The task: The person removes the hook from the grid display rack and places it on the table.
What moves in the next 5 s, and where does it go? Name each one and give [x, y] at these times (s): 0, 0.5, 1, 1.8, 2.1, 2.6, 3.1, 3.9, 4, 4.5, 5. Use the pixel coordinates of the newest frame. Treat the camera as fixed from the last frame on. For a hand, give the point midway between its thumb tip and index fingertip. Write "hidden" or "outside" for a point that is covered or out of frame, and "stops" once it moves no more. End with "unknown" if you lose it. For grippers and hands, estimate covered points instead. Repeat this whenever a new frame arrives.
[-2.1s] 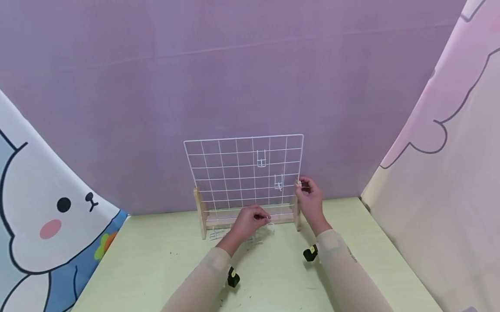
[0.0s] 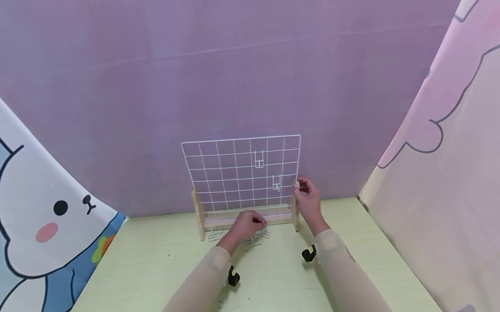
left hand: [265, 226] [264, 225] [263, 221] [273, 196] [278, 192] [280, 193] [279, 192] [276, 187] [275, 187] [273, 188] [270, 194]

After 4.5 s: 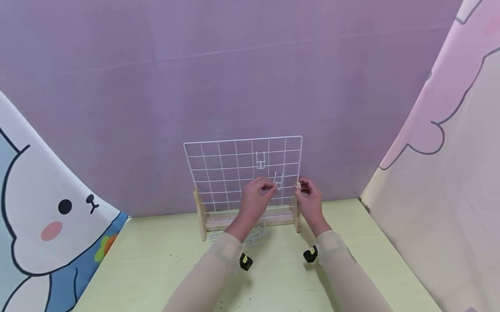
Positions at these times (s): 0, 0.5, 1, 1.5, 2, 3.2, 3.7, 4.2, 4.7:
white wire hook: [278, 181] [276, 188] [275, 196] [275, 202] [276, 207] [275, 219] [277, 224] [276, 227] [275, 231]
left hand: [275, 188] [272, 194] [271, 200] [270, 206] [270, 212] [270, 223] [271, 226] [270, 228] [270, 231]

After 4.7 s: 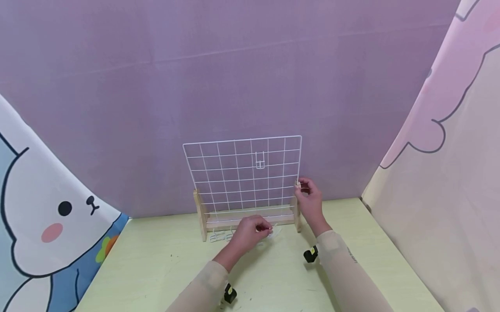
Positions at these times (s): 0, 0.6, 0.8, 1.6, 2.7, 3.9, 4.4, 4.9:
white wire hook: [276, 231] [275, 236] [275, 238] [274, 242] stops
left hand: [270, 232] [270, 235] [270, 236] [270, 238] [269, 237] [266, 221] [262, 201] [260, 185]

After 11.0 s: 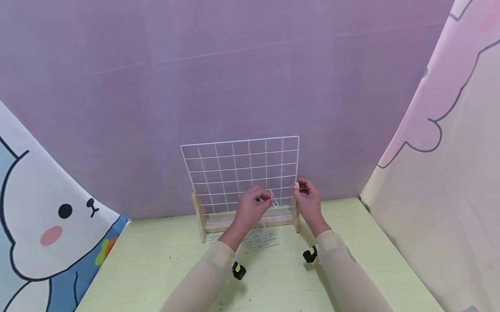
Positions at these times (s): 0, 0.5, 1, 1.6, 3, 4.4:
white wire hook: [273, 199] [273, 202] [276, 207] [278, 211] [284, 222] [282, 231]
left hand: [272, 199] [273, 202] [275, 206] [277, 211] [283, 222] [283, 227]

